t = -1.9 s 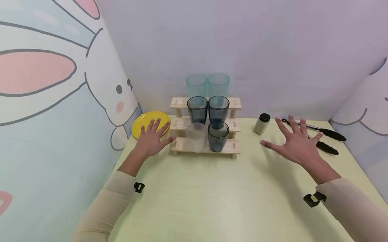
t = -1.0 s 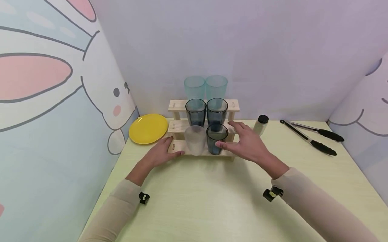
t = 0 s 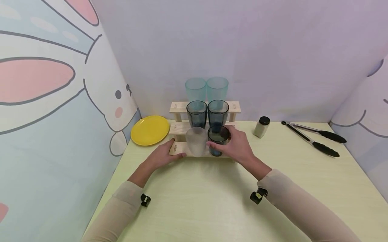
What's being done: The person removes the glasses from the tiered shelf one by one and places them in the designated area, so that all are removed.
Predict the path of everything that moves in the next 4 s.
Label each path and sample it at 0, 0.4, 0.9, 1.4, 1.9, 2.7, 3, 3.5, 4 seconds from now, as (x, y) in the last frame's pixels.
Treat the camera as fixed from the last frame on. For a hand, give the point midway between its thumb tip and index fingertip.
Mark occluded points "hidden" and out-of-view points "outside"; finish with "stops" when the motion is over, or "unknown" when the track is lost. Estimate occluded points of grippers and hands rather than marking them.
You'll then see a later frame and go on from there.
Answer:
short smoky gray glass: (218, 141) (219, 141) (230, 139) (246, 139) (256, 138) (258, 140) stops
right hand: (215, 138) (215, 138) (228, 136) (245, 135) (256, 132) (258, 133) stops

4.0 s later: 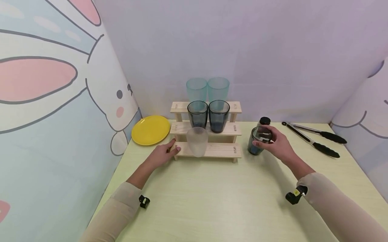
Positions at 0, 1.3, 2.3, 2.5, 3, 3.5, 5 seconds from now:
frosted clear glass: (197, 142) (197, 142) (198, 141) (198, 141) (197, 141) (200, 141) (236, 143)
right hand: (259, 134) (233, 131) (200, 141) (197, 142) (195, 141) (197, 140) (234, 142)

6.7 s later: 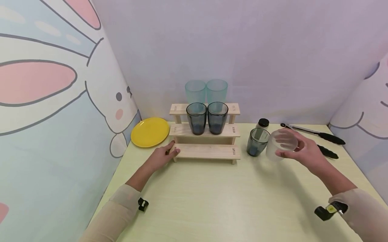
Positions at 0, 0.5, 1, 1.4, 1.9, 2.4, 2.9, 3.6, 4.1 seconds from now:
right hand: (282, 142) (285, 137) (282, 137) (281, 138) (279, 138) (279, 138) (282, 133) (277, 124) (255, 118)

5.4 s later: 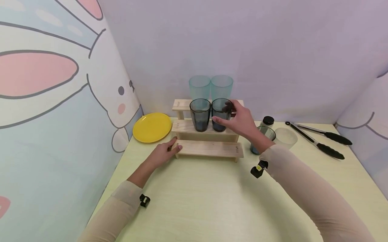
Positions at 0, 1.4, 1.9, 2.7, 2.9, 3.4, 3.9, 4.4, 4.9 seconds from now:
tall smoky blue glass: (221, 114) (225, 116) (235, 116) (250, 117) (254, 117) (268, 117) (281, 117) (293, 117) (303, 119)
right hand: (220, 110) (222, 109) (231, 110) (248, 110) (252, 110) (267, 109) (283, 110) (295, 110) (306, 110)

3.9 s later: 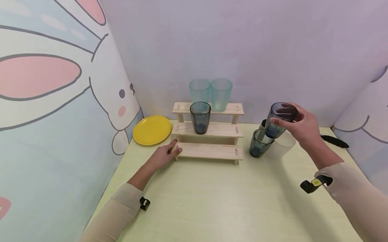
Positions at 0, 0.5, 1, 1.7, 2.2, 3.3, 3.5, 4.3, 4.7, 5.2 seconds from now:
tall smoky blue glass: (279, 120) (291, 120) (301, 122) (312, 124) (313, 127) (306, 143) (305, 145) (303, 146) stops
right hand: (281, 113) (293, 113) (303, 113) (313, 116) (315, 120) (306, 138) (304, 140) (305, 140) (309, 134) (309, 123)

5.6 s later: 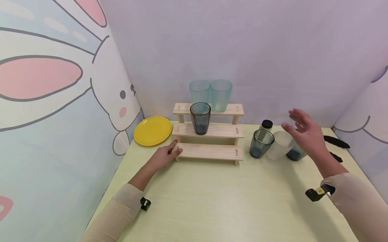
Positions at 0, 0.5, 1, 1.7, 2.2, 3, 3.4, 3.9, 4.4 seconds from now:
tall smoky blue glass: (201, 118) (201, 118) (201, 118) (201, 118) (201, 118) (201, 117) (201, 118) (203, 118) (208, 120)
right hand: (292, 116) (265, 113) (246, 116) (217, 117) (206, 114) (198, 111) (198, 110) (200, 111) (205, 113)

